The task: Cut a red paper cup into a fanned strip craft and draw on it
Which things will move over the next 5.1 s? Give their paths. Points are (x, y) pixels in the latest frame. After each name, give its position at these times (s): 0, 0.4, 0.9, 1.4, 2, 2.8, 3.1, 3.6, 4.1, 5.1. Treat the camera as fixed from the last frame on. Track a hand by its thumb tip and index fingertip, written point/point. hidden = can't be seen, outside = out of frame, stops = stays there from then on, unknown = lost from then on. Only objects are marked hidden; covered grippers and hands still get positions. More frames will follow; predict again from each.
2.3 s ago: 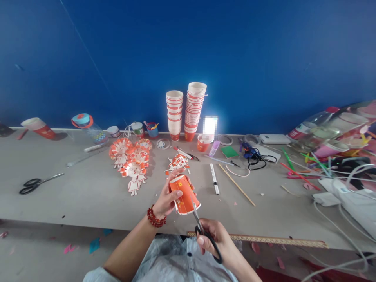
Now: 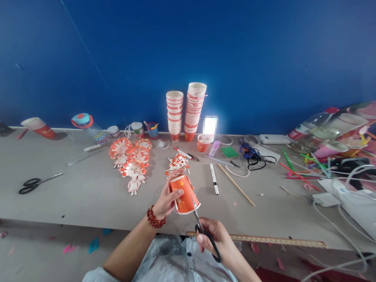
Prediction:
left hand: (183, 191)/(182, 170) (183, 191)/(183, 170) (183, 191)/(183, 171) (183, 191)/(183, 170) (183, 190)/(182, 170) (183, 191)/(182, 169) (183, 191)/(182, 171) (182, 191)/(182, 173) (183, 191)/(183, 175) (186, 192)/(185, 177)

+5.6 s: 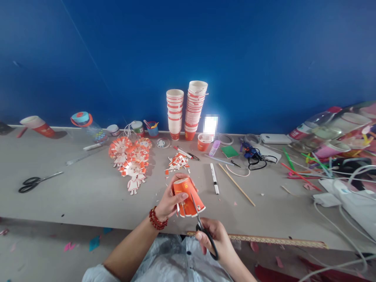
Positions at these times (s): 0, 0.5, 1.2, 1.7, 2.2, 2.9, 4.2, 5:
red paper cup with slits: (189, 197) (190, 201) (190, 201) (188, 198) (182, 192) (183, 194) stops
left hand: (187, 195)/(186, 179) (190, 200)/(189, 182) (191, 201)/(189, 182) (185, 192)/(183, 175) (178, 183)/(177, 167) (181, 186)/(181, 174) (184, 188)/(183, 181) (184, 189)/(184, 182)

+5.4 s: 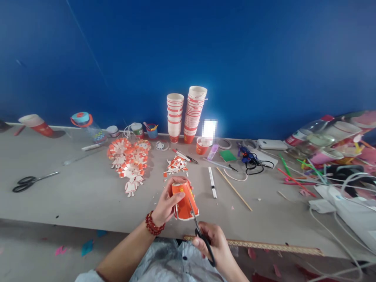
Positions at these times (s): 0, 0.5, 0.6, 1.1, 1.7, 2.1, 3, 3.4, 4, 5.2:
red paper cup with slits: (185, 201) (186, 202) (186, 201) (187, 203) (188, 205) (188, 205) (176, 191) (184, 201) (190, 202) (193, 199)
black-handled scissors: (198, 228) (198, 228) (197, 225) (198, 226) (198, 225) (199, 226) (212, 217) (207, 198) (214, 191) (218, 191)
left hand: (184, 192)/(183, 184) (185, 193)/(184, 185) (185, 194)/(184, 185) (187, 196)/(186, 186) (188, 198)/(188, 188) (188, 199)/(187, 189) (169, 178)/(175, 175) (176, 181)/(185, 183) (180, 200)/(185, 190) (191, 214)/(188, 187)
right hand: (193, 239)/(204, 244) (194, 237)/(202, 242) (194, 237)/(202, 242) (193, 234)/(199, 240) (192, 231)/(196, 237) (190, 231)/(198, 238) (202, 231)/(207, 228) (194, 205)/(200, 202) (201, 197)/(206, 200) (205, 196)/(207, 189)

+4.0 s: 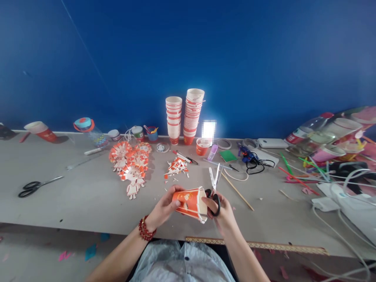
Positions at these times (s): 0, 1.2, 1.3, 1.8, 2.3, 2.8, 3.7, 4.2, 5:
red paper cup with slits: (190, 203) (193, 200) (192, 201) (194, 206) (193, 204) (189, 217) (189, 197) stops
black-handled scissors: (213, 192) (217, 192) (217, 192) (223, 196) (228, 201) (219, 209) (214, 200) (211, 202) (216, 221)
left hand: (180, 201)/(185, 191) (192, 215)/(187, 188) (191, 216)/(184, 188) (185, 211)/(187, 196) (181, 208)/(186, 196) (183, 197)/(189, 190) (189, 209)/(187, 186) (196, 207)/(196, 194) (191, 194)/(184, 198)
right hand: (201, 198)/(206, 200) (205, 197)/(207, 190) (204, 197)/(206, 190) (207, 195)/(212, 187) (209, 195)/(214, 190) (203, 203)/(209, 200) (200, 201)/(205, 197) (200, 204)/(202, 201) (210, 230)/(224, 234)

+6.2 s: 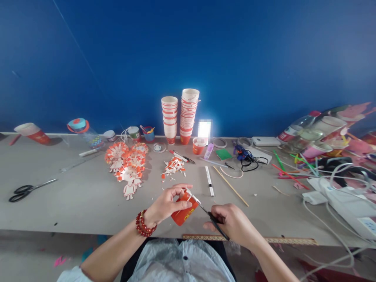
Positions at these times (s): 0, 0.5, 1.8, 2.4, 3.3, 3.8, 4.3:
red paper cup with slits: (184, 208) (185, 209) (185, 198) (184, 195) (188, 197) (187, 196) (188, 203)
black-handled scissors: (211, 216) (211, 217) (204, 192) (206, 203) (219, 203) (216, 211) (213, 209)
left hand: (193, 203)/(186, 205) (192, 204)/(186, 205) (193, 211)/(191, 191) (192, 202)/(188, 198) (188, 194)/(182, 197) (185, 191)/(181, 194) (191, 199)/(186, 200)
right hand: (204, 221)/(223, 223) (204, 223)/(221, 225) (195, 196)/(198, 195) (197, 202)/(198, 200) (213, 206)/(225, 208) (214, 219)/(228, 222) (211, 216)/(224, 218)

